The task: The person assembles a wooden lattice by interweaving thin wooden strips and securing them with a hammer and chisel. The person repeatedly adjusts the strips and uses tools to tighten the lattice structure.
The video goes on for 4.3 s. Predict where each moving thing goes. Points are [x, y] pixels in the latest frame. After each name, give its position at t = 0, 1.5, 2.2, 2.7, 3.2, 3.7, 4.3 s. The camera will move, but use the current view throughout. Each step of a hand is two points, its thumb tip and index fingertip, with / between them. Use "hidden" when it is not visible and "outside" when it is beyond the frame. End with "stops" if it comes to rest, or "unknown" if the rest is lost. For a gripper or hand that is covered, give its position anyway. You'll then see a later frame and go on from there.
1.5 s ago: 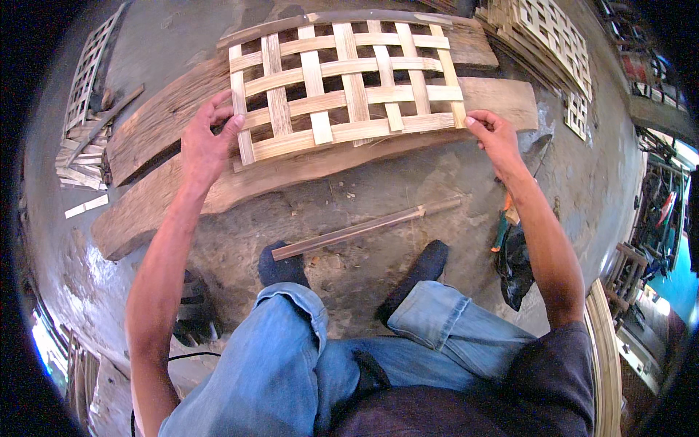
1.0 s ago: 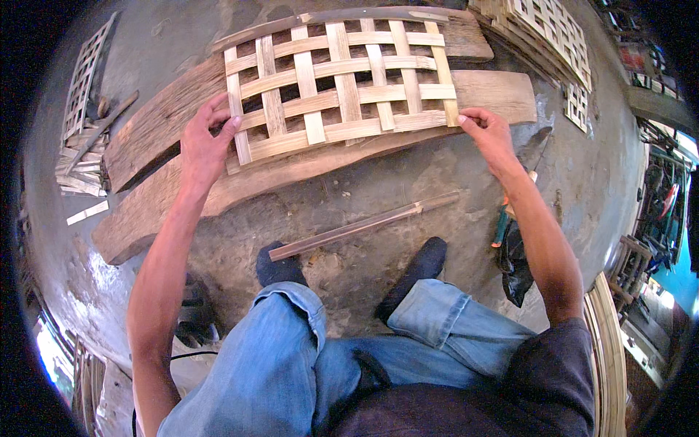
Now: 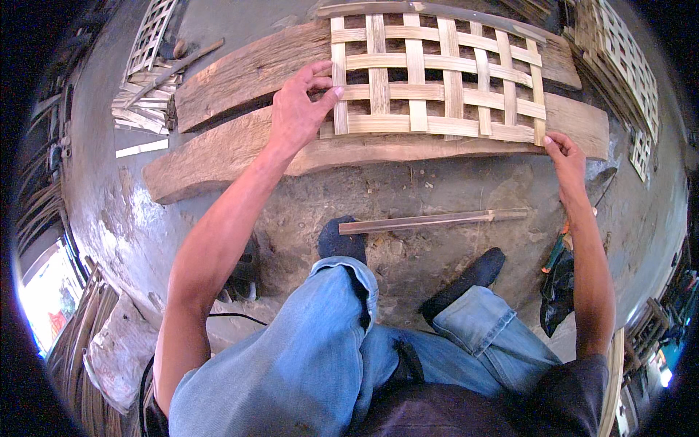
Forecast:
dark brown bamboo strip: [435, 221] [435, 221] [437, 222] [455, 130] [448, 128] stops
right hand: [545, 139]/[545, 135] [548, 163]/[550, 161] [525, 225]/[526, 209] [557, 155]/[559, 137] [550, 151]/[553, 134] stops

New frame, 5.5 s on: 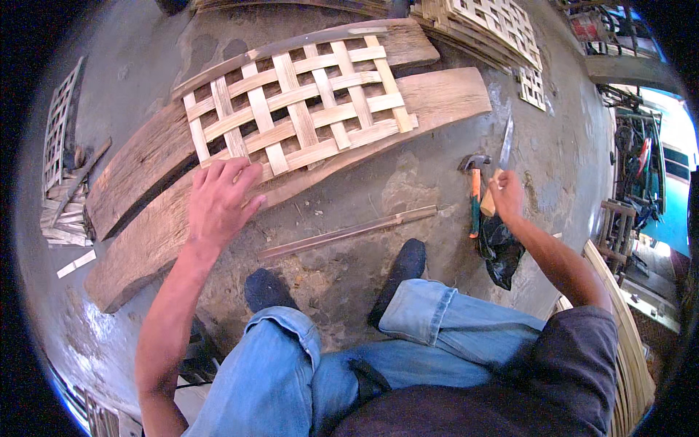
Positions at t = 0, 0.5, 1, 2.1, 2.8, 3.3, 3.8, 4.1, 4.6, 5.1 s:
woven bamboo lattice panel: [295, 103] [298, 99] [259, 27] [258, 29] [248, 28] [242, 33] [243, 35] [239, 39] stops
large knife with wooden handle: [501, 167] [511, 174] [528, 127] hidden hidden hidden hidden hidden hidden hidden
left hand: [257, 200]/[257, 170] [256, 187]/[254, 169] [154, 33]/[161, 26] [151, 48]/[147, 39] [129, 50]/[128, 42] [126, 52]/[121, 48] [126, 58]/[118, 48] [124, 61]/[122, 52] [120, 62]/[114, 53] [123, 69]/[118, 63]
right hand: [491, 180]/[500, 178] [498, 184]/[505, 191] [510, 160]/[507, 151] [342, 76]/[364, 49] [385, 88]/[392, 40] [415, 62]/[409, 45] [406, 68]/[399, 52] [371, 108]/[372, 72] [370, 94]/[379, 82] [365, 95]/[369, 77]

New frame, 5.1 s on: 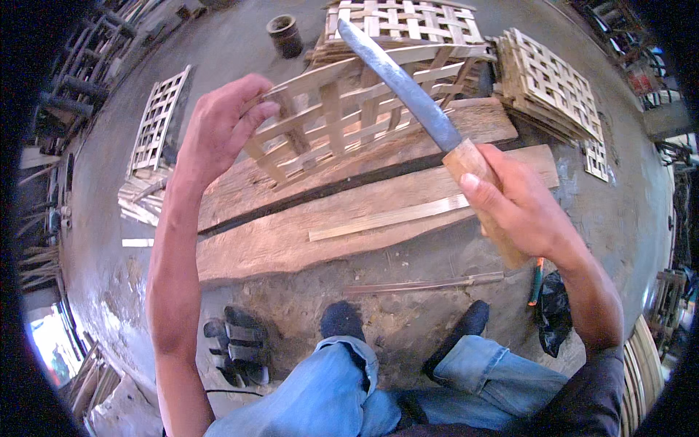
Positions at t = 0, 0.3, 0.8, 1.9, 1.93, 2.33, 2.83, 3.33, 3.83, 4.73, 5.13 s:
woven bamboo lattice panel: [360, 107] [361, 105] [360, 101] [364, 104] [363, 104] [362, 106] [360, 108] [369, 109] [407, 159] [434, 220] [441, 217]
large knife with wooden handle: [455, 149] [512, 111] [524, 114] [539, 103] [543, 99] [530, 111] [527, 91] [515, 55] [532, 96] [575, 180] [577, 186]
left hand: [276, 105]/[266, 97] [270, 114]/[262, 106] [268, 106]/[259, 103] [264, 115]/[253, 112] [263, 115]/[253, 112] [263, 120]/[253, 114] [256, 127]/[250, 122] [260, 134]/[252, 127] [291, 269]/[287, 232] [514, 222]/[489, 179] [513, 226]/[488, 183]
right hand: [469, 178]/[469, 161] [513, 142]/[503, 137] [529, 140]/[518, 139] [538, 128]/[530, 125] [539, 126]/[530, 123] [541, 129]/[530, 129] [520, 112]/[516, 116] [491, 62]/[489, 61] [505, 107]/[499, 106] [543, 240]/[534, 186] [543, 253]/[539, 193]

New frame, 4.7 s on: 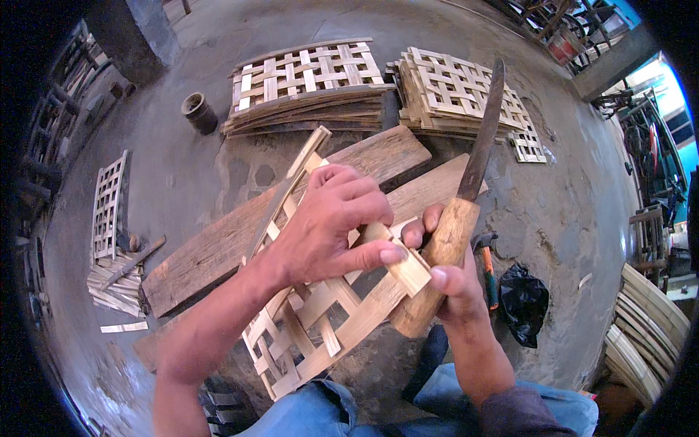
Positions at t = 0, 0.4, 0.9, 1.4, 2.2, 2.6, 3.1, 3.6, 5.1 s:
woven bamboo lattice panel: [322, 284] [326, 281] [326, 279] [326, 282] [270, 241] [263, 239] [280, 211] [315, 248] [266, 219]
large knife with wooden handle: [465, 201] [469, 202] [471, 202] [470, 199] [410, 137] [409, 135] [434, 134] [434, 187] [404, 99]
left hand: [400, 267]/[373, 228] [401, 270]/[374, 233] [401, 268]/[375, 232] [399, 251]/[376, 225] [127, 254]/[169, 237] [177, 287]/[175, 275] [216, 299]/[218, 289] [279, 343]/[287, 333] [153, 209]/[162, 201]
right hand: [433, 276]/[425, 219] [434, 289]/[430, 225] [429, 288]/[434, 224] [430, 268]/[431, 217] [392, 141]/[395, 138] [401, 129]/[405, 130] [421, 133]/[421, 133] [428, 185]/[423, 187] [394, 104]/[392, 104]

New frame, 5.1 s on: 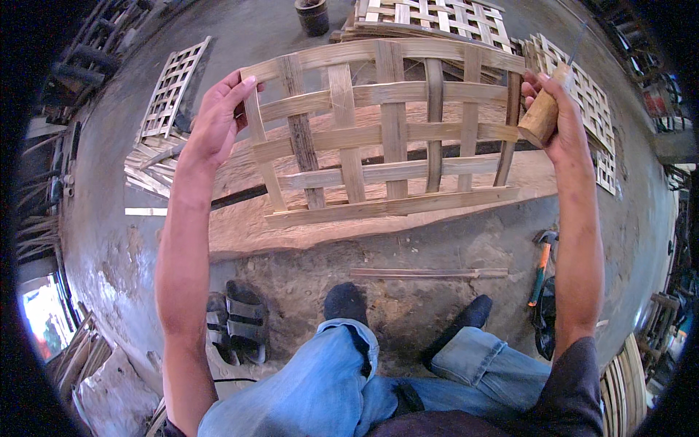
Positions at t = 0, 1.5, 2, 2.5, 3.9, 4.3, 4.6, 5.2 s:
woven bamboo lattice panel: [388, 126] [409, 83] [412, 155] [407, 160] [410, 157] [413, 157] stops
large knife with wooden handle: [559, 76] [591, 121] [548, 180] [556, 224] [567, 233] stops
left hand: [251, 78]/[262, 75] [273, 86]/[267, 66] [328, 228]/[337, 222] [321, 225]/[334, 217] [318, 154]/[312, 147] [327, 151]/[322, 144] [329, 164]/[321, 152] [327, 169]/[321, 152]
right hand: [541, 76]/[532, 75] [578, 103]/[569, 103] [527, 182]/[523, 179] [540, 231]/[555, 233] [493, 147]/[498, 142] [496, 151]/[501, 149] [492, 152]/[497, 147] [490, 151]/[495, 141]

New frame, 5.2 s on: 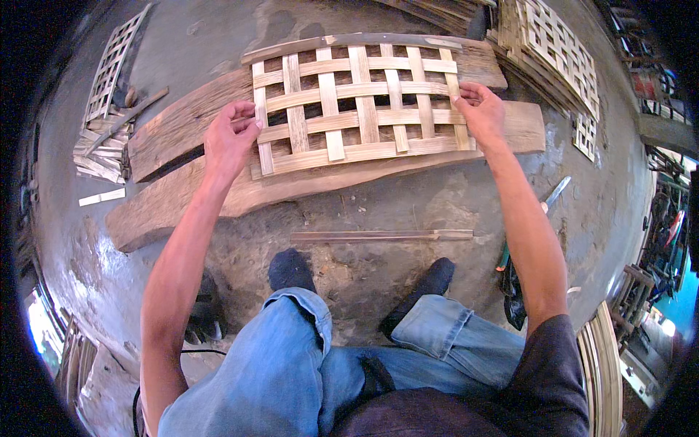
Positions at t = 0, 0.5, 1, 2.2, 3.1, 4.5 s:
left hand: [258, 124]/[251, 106] [262, 124]/[257, 107] [240, 162]/[236, 147] [257, 182]/[256, 165] unknown
right hand: [453, 98]/[459, 88] [458, 99]/[464, 87] [470, 197]/[469, 184] [468, 118]/[472, 116] [468, 118]/[470, 116] [476, 232]/[472, 217]

